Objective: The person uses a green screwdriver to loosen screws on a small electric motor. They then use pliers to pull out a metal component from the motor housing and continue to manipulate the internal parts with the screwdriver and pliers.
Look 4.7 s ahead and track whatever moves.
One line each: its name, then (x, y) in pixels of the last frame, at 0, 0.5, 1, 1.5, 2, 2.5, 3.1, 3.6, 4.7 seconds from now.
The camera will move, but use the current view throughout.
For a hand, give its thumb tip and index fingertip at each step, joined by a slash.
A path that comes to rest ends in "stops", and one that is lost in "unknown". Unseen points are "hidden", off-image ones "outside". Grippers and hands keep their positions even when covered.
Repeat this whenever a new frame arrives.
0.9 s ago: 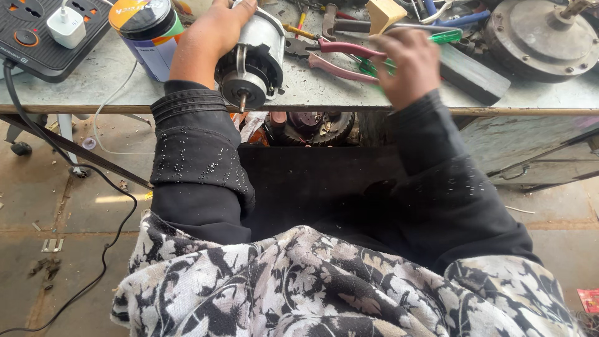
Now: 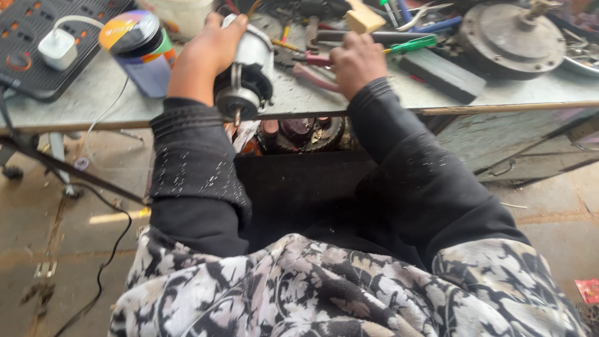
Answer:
pink-handled pliers: (316, 67) (313, 88) (331, 120) (329, 137) (324, 152) (315, 141) (313, 128) (312, 131) (292, 142)
left hand: (238, 26)/(218, 17) (229, 31)/(203, 32) (225, 29)/(200, 34) (227, 26)/(203, 32) (234, 23)/(211, 21) (241, 21)/(215, 18) (242, 21)/(212, 11) (242, 20)/(212, 10) (244, 22)/(233, 15)
right hand: (336, 60)/(337, 57) (348, 91)/(343, 71) (346, 145)/(344, 126) (329, 164)/(327, 154) (329, 162)/(316, 157) (324, 147)/(313, 168) (320, 152)/(312, 158) (369, 100)/(297, 144) (337, 119)/(281, 152)

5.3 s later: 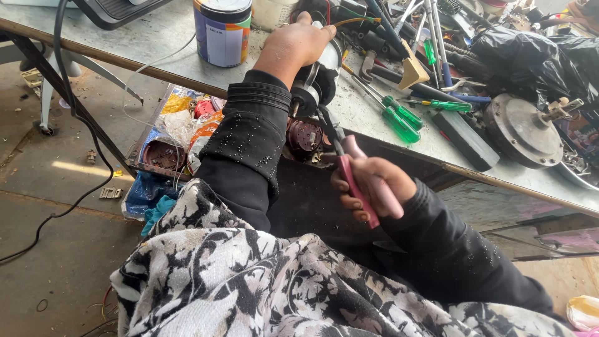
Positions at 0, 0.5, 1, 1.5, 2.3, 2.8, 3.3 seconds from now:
pink-handled pliers: (352, 157) (351, 163) (372, 116) (378, 95) (388, 102) stops
small silver electric motor: (314, 71) (317, 71) (323, 71) (330, 71) (338, 72) (350, 68) (350, 68)
left hand: (322, 38)/(330, 24) (334, 32)/(326, 23) (333, 27)/(307, 18) (333, 26)/(303, 13) (340, 32)/(310, 22) (335, 11)/outside (343, 154)/(340, 150)
right hand: (361, 149)/(341, 167) (366, 153)/(334, 168) (372, 147)/(383, 112) (370, 121)/(370, 104) (333, 115)/(332, 98) (334, 181)/(339, 154) (331, 199)/(333, 181)

